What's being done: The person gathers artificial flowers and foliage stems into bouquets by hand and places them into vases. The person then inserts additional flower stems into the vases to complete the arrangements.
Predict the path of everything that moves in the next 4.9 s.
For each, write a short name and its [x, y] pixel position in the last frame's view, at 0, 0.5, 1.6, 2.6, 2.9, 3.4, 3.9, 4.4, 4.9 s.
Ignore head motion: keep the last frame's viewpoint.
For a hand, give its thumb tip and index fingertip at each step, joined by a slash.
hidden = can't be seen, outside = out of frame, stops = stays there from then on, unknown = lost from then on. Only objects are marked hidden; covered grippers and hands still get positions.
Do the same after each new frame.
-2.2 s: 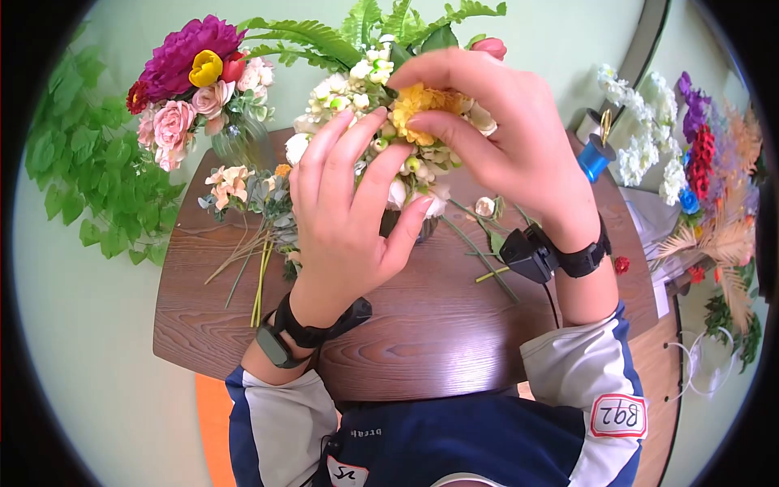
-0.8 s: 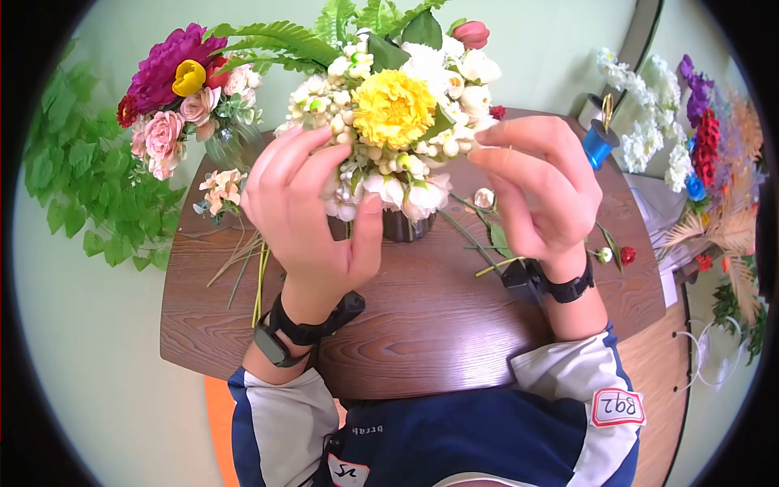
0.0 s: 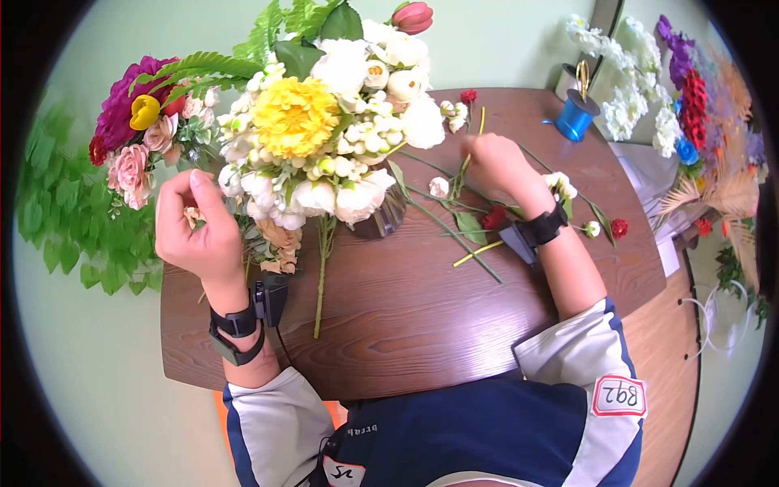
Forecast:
white bouquet with yellow flower and ferns: [329, 119] [329, 119] [379, 128] [443, 90] stops
dark ribbed glass vase: [380, 213] [380, 213] [394, 239] [440, 197] stops
red tulip: [413, 17] [413, 17] [471, 24] [528, 26] stops
peach rose bunch: [274, 237] [274, 237] [274, 237] [260, 257] [190, 270] [157, 257] [205, 280] stops
white three-bloom flower stem: hidden hidden hidden [261, 207] [261, 207] [261, 207] [261, 207] [258, 217] [237, 178]
single pale rose stem: [453, 177] [441, 162] hidden hidden hidden hidden hidden hidden hidden
small orange-yellow flower stem: [247, 190] [247, 190] [247, 190] [247, 190] [247, 190] [247, 190] [247, 190] [255, 194] [227, 134]
left hand: [191, 175]/[205, 181] [249, 203]/[248, 203] [377, 214]/[382, 197] [272, 265]/[265, 236] [204, 277]/[193, 245] [166, 251]/[156, 231] [230, 235]/[217, 219] [265, 249]/[256, 239] [248, 199]/[248, 194]
right hand: [477, 172]/[469, 162] [461, 159]/[455, 157] [408, 203]/[403, 151] [445, 159]/[453, 118] [444, 159]/[451, 116] [448, 156]/[451, 126] [449, 154]/[454, 119] [448, 156]/[452, 125] [444, 161]/[450, 122]

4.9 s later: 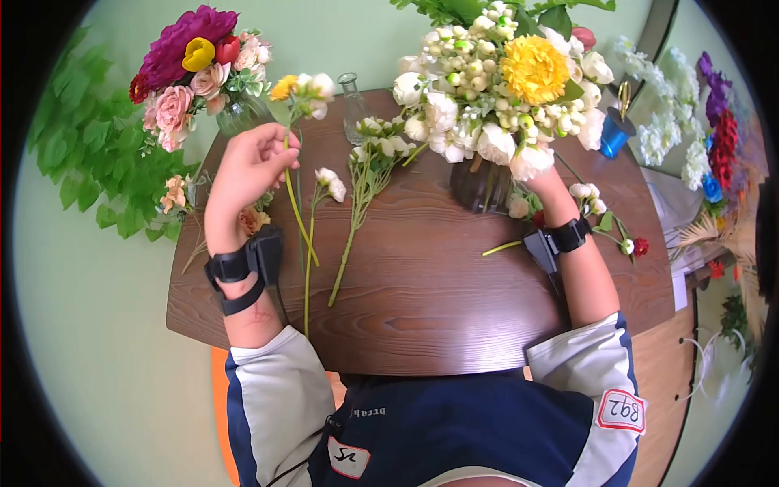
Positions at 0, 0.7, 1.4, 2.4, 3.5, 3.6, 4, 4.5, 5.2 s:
white bouquet with yellow flower and ferns: [502, 83] [469, 100] [422, 127] [449, 113] [458, 98] [454, 100] [449, 105] [442, 112] [409, 118]
dark ribbed glass vase: [481, 186] [470, 207] [453, 237] [493, 215] stops
red tulip: [583, 38] [563, 39] [538, 43] [553, 38] [567, 31] [582, 31] [619, 78] [563, 68] [548, 66]
white three-bloom flower stem: [292, 128] [119, 147] [131, 465] [706, 115] [655, 107] [663, 109] [670, 152] [608, 136] [590, 90]
small orange-yellow flower stem: [284, 88] [343, 136] hidden hidden hidden hidden hidden hidden hidden
left hand: [293, 155]/[293, 150] [135, 155]/[140, 129] [109, 407]/[110, 406] [361, 206]/[319, 175] [506, 143]/[511, 55] [505, 131]/[503, 46] [499, 112]/[500, 43] [501, 115]/[509, 55] [515, 269]/[520, 260]

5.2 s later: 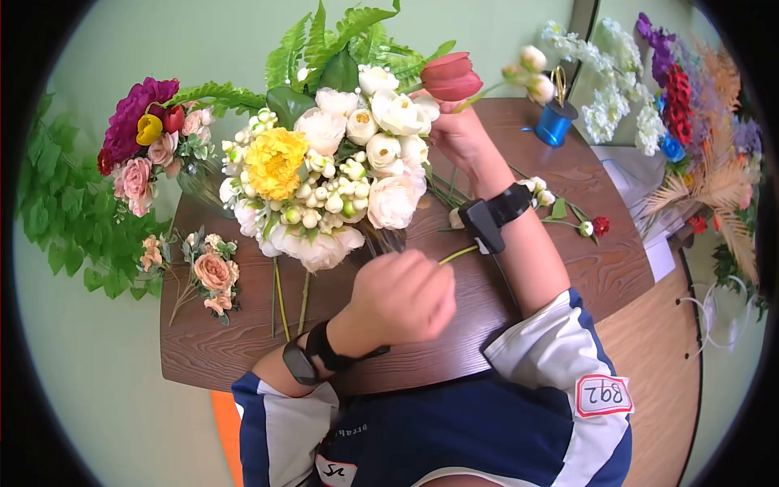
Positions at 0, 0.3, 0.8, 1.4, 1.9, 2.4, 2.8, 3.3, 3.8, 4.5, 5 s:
white bouquet with yellow flower and ferns: [329, 158] [328, 156] [316, 150] [320, 136] [298, 122] [281, 128] [275, 131] [304, 129] [291, 135] [273, 135] [280, 133]
red tulip: [450, 77] [451, 76] [475, 110] [478, 112] [481, 98] [478, 64] [513, 103] [494, 76] [495, 77] [540, 97] [494, 88]
white three-bloom flower stem: [497, 88] [500, 108] [495, 141] [491, 151] [488, 155] [486, 127] [521, 149] [496, 110] [487, 120] [550, 136] [497, 195]
left hand: [438, 280]/[439, 271] [405, 210]/[425, 175] [395, 178]/[408, 132] [375, 177]/[336, 159] [367, 169]/[331, 141] [352, 139]/[307, 113] [335, 151]/[307, 126] [363, 168]/[338, 146] [365, 184]/[346, 159] [343, 156]/[314, 144] [344, 159]/[329, 147]
right hand: [417, 117]/[405, 97] [395, 130]/[387, 103] [396, 128]/[383, 128] [398, 154]/[386, 129] [390, 121]/[378, 99] [405, 91]/[390, 100] [415, 109]/[396, 114] [403, 96]/[389, 102] [395, 118]/[383, 95] [438, 88]/[412, 97] [369, 125]/[359, 142]

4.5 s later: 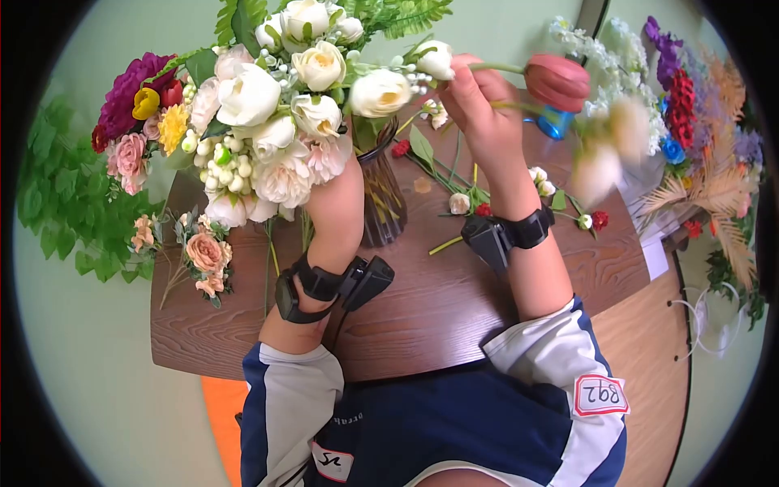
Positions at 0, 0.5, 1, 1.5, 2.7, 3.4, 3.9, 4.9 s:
white bouquet with yellow flower and ferns: [274, 112] [279, 110] [298, 109] [306, 114] hidden hidden hidden hidden
red tulip: [556, 82] [515, 66] [471, 111] [465, 180] [489, 58] stops
white three-bloom flower stem: [562, 122] [511, 175] [407, 199] [395, 205] [579, 57] outside outside [519, 18]
left hand: [347, 134]/[317, 119] [348, 136]/[333, 122] [367, 146]/[352, 131] [367, 152]/[359, 143] unknown
right hand: [453, 66]/[423, 74] [382, 95]/[369, 114] [367, 147]/[381, 129] [390, 151]/[396, 131] [571, 17]/[524, 25] outside [409, 1]/[417, 35] [473, 20]/[459, 5]

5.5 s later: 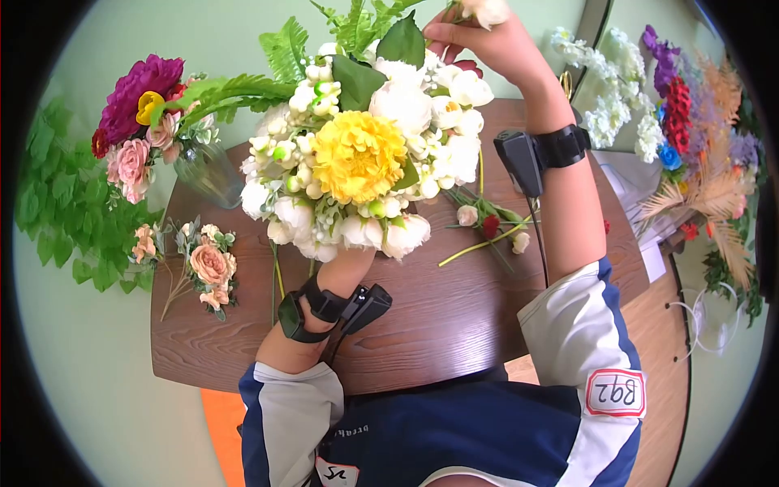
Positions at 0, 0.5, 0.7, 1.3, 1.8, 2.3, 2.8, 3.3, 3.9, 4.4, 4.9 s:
red tulip: [469, 69] [469, 69] [469, 69] [469, 69] [480, 103] [502, 108] [493, 108] [491, 117] [491, 117] [473, 93] [473, 93]
white three-bloom flower stem: [463, 15] [428, 31] [440, 37] [452, 58] [442, 50] [486, 52] [485, 56] [473, 62] [441, 68] [429, 53] [425, 54]
right hand: [431, 34]/[429, 19] [429, 76]/[405, 49] [409, 1]/outside [504, 33]/[457, 52] [470, 102]/[468, 88] [492, 98]/[505, 70] [479, 114]/[478, 73] [570, 108]/[474, 57] [601, 111]/[518, 55] [544, 122]/[535, 100] [485, 174]/[481, 173]

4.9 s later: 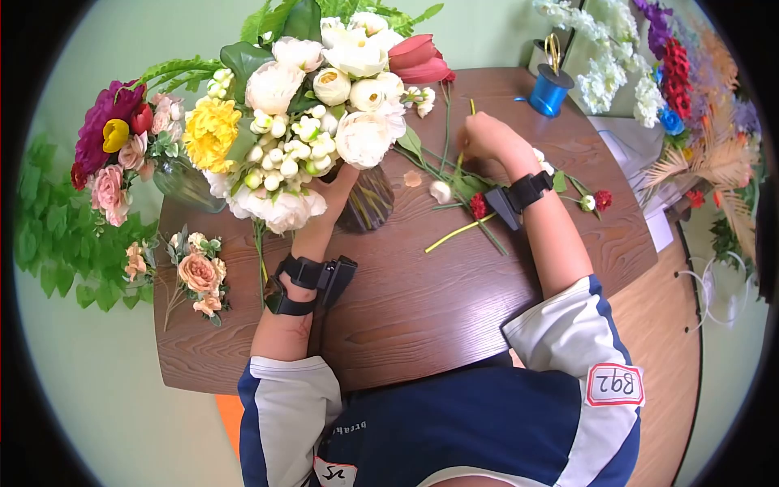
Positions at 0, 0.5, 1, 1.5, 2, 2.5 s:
white bouquet with yellow flower and ferns: [296, 116] [300, 113] [312, 110] [318, 115] [322, 114] [354, 117]
dark ribbed glass vase: [366, 201] [366, 199] [369, 204] [364, 205] [368, 204] [387, 227]
red tulip: [420, 60] [417, 61] [419, 51] [401, 47] [411, 45] [435, 33]
single pale rose stem: [455, 170] [494, 91] [459, 143] hidden hidden hidden
left hand: [353, 159]/[330, 135] [360, 158]/[329, 129] [367, 164]/[340, 140] [376, 165]/[353, 129] [374, 164]/[353, 134] [381, 185]/[374, 162]
right hand: [471, 149]/[467, 148] [493, 69]/[475, 55] [474, 126]/[460, 125] [409, 113]/[402, 102] [409, 76]/[412, 70] unknown

